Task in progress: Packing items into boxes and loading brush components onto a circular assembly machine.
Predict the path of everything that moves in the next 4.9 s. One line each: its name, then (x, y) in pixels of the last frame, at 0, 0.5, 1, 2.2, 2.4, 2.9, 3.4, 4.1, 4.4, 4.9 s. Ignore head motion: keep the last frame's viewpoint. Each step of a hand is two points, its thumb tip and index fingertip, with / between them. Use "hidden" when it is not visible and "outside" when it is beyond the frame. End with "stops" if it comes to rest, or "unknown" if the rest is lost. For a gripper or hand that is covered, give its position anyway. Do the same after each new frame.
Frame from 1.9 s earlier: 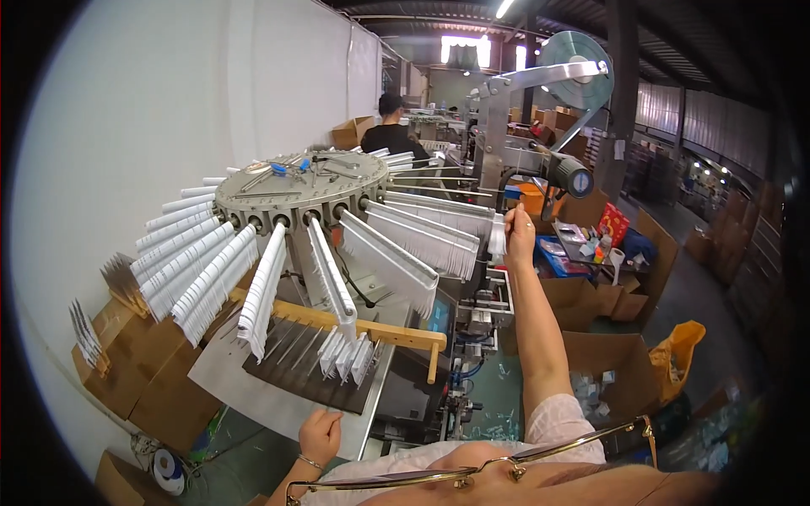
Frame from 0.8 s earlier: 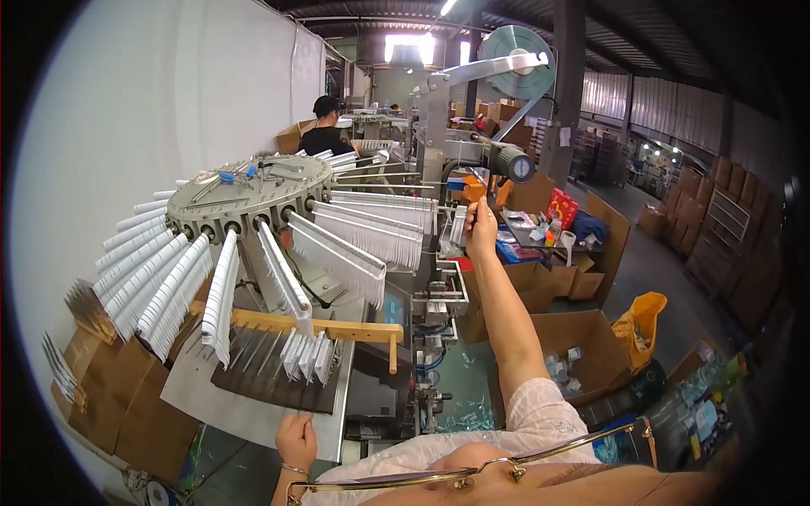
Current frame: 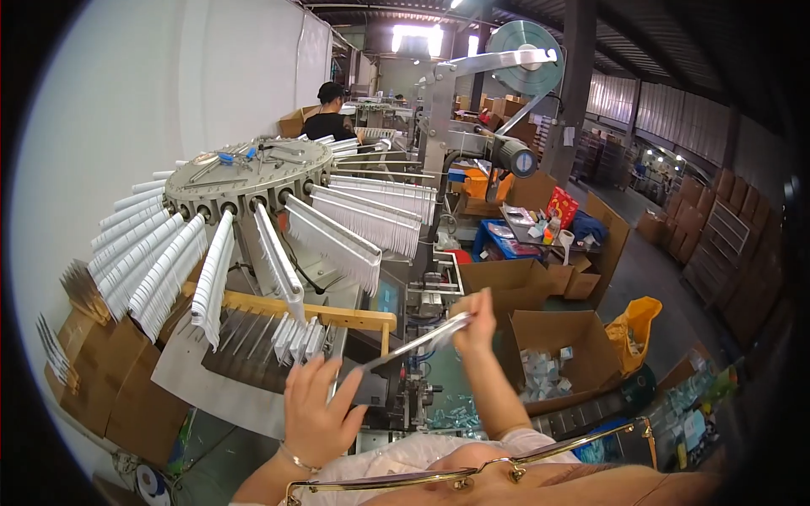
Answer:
metal rod carrying white brush pieces: (415, 343) (358, 351) (348, 353) (486, 376) (498, 391) (432, 418) (438, 491) (397, 458) (373, 465) (357, 460)
left hand: (358, 403)/(355, 376) (308, 419)/(307, 392) (304, 417)/(302, 392) (433, 400)/(452, 384) (448, 413)/(466, 396) (410, 439)/(438, 419) outside/(443, 501) (367, 475)/(381, 466) (342, 475)/(366, 469) (324, 479)/(348, 454)
right hand: (491, 287)/(479, 311) (438, 205)/(435, 202) (431, 203)/(429, 205) (538, 347)/(538, 339) (549, 356)/(551, 353) (399, 481)/(416, 478) outside outside outside/(359, 503) outside

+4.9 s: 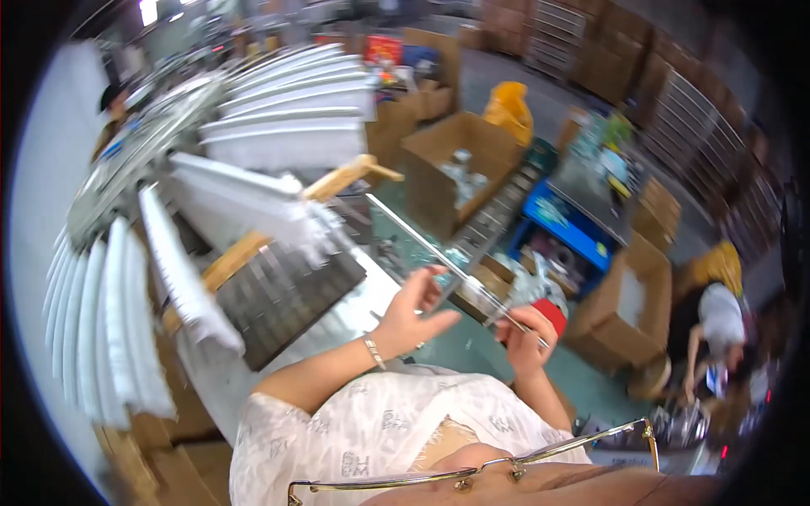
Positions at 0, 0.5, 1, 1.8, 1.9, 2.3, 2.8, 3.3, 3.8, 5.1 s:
metal rod carrying white brush pieces: (456, 271) (407, 311) (364, 282) (370, 273) (377, 279) (437, 292) (412, 277) (511, 291) (563, 203) (595, 229)
left hand: (455, 314)/(446, 274) (284, 258)/(291, 264) (298, 249)/(308, 247) (312, 239)/(319, 249) (325, 252)/(332, 262) (328, 250)/(326, 239) (349, 268)/(346, 222) (420, 297)/(418, 296) (531, 242)/(530, 252) (580, 190)/(583, 188)
right hand: (525, 327)/(511, 313) (483, 351)/(470, 340) (403, 308)/(394, 298) (430, 300)/(417, 295) (440, 306)/(425, 303) (505, 327)/(490, 323) (501, 315)/(496, 312) (579, 270)/(576, 268) (585, 258)/(587, 258) (622, 256)/(621, 252)

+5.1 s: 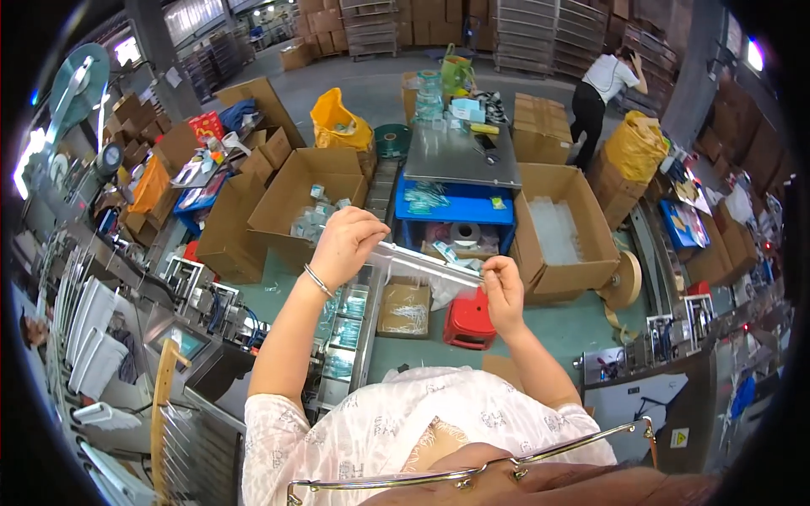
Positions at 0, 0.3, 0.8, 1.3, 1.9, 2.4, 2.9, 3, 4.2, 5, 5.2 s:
metal rod carrying white brush pieces: (430, 267) (419, 269) (394, 254) (374, 251) (346, 260) (356, 254) (373, 281) (369, 287) (265, 240) (136, 222) (129, 226)
left hand: (383, 236)/(386, 229) (383, 257)/(384, 248) (305, 237)/(312, 228) (292, 251)/(297, 236) (269, 267)/(265, 245) (290, 280)/(287, 278) (285, 272)/(272, 283) (293, 269)/(276, 282) (212, 272)/(212, 269) (104, 272)/(96, 258) (98, 280)/(88, 267)
right hand: (489, 272)/(487, 267) (481, 270)/(479, 266) (492, 248)/(487, 243) (470, 207)/(463, 210) (444, 219)/(439, 217) (457, 222)/(452, 219) (457, 235)/(451, 232) (452, 239)/(446, 236) (319, 177)/(314, 178) (181, 165)/(177, 174) (170, 162)/(165, 174)

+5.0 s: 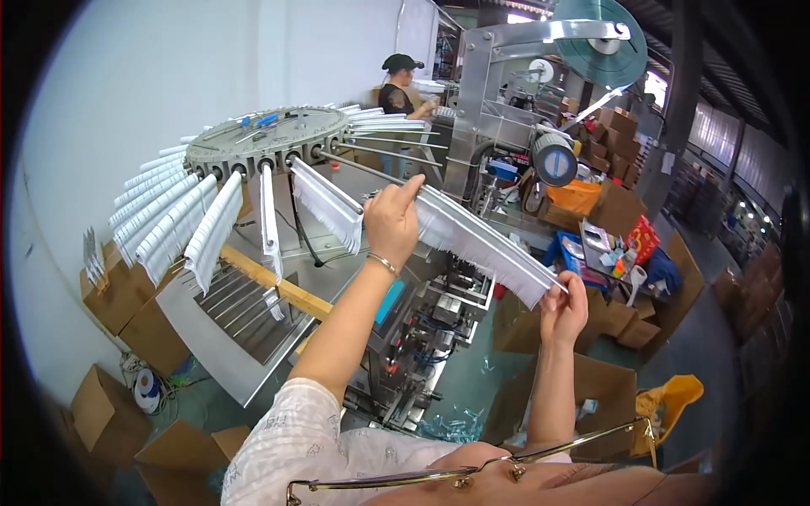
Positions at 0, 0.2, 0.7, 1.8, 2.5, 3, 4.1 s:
metal rod carrying white brush pieces: (487, 237) (479, 228) (385, 181) (420, 189) (428, 189) (442, 195) (482, 362)
left hand: (411, 201)/(423, 183) (399, 192)/(408, 173) (399, 390)/(418, 387) (206, 371)/(206, 364) (260, 368)/(262, 367) (262, 376)/(262, 375) (334, 409)/(345, 400)
right hand: (580, 279)/(566, 278) (580, 261)/(562, 259) (455, 192)/(448, 192) (484, 193)/(465, 211) (490, 196)/(469, 210) (499, 198)/(479, 211) (570, 370)/(547, 389)

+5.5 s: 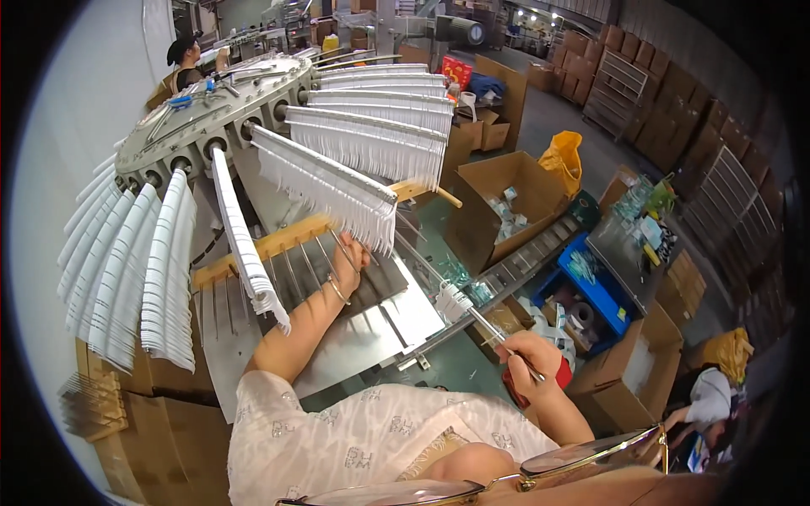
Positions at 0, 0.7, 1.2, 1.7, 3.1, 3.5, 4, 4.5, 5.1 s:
metal rod carrying white brush pieces: (458, 299) (461, 296) (339, 323) (330, 303) stops
wooden pin rack loaded with white brush pieces: hidden hidden hidden hidden (138, 494) (114, 469) (129, 435) (268, 335) (301, 264)
left hand: (361, 233)/(364, 241) (410, 320)/(412, 291) (299, 328)/(298, 323) (224, 295)/(231, 293) outside outside unknown
right hand: (511, 353)/(508, 347) (511, 328)/(501, 324) (399, 303)/(397, 301) (430, 203)/(438, 178) (162, 498)/(170, 500) (144, 469)/(152, 472) (195, 427)/(203, 423) (401, 259)/(401, 261) (434, 186)/(428, 191)

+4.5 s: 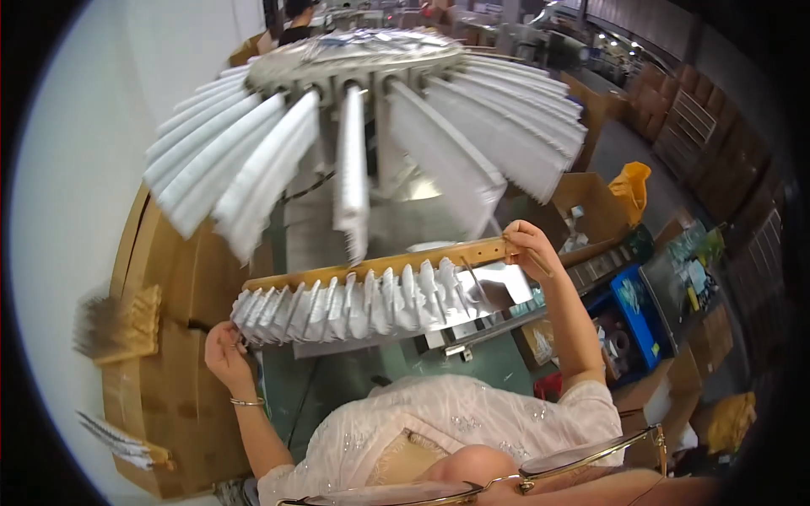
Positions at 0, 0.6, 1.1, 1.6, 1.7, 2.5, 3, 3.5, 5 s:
metal rod carrying white brush pieces: (435, 262) (435, 262) (435, 262) (435, 262) (435, 262) (440, 298) (370, 334) (335, 330) (417, 360)
wooden pin rack loaded with white brush pieces: (373, 278) (416, 220) (389, 199) (395, 202) (408, 200) (388, 201) stops
left hand: (223, 329)/(231, 325) (297, 270)/(299, 263) (309, 241)/(306, 228) (325, 266)/(323, 256) (320, 274)/(318, 265) (366, 298)/(361, 297) (328, 289)/(333, 285) (332, 229)/(344, 224) (360, 296)/(367, 299)
right hand: (511, 233)/(508, 235) (535, 181)/(528, 184) (541, 161)/(530, 159) (538, 164)/(526, 165) (540, 165)/(528, 168) (513, 288)/(511, 284) (444, 397)/(435, 387) (381, 386)/(373, 373) (526, 416)/(522, 414)

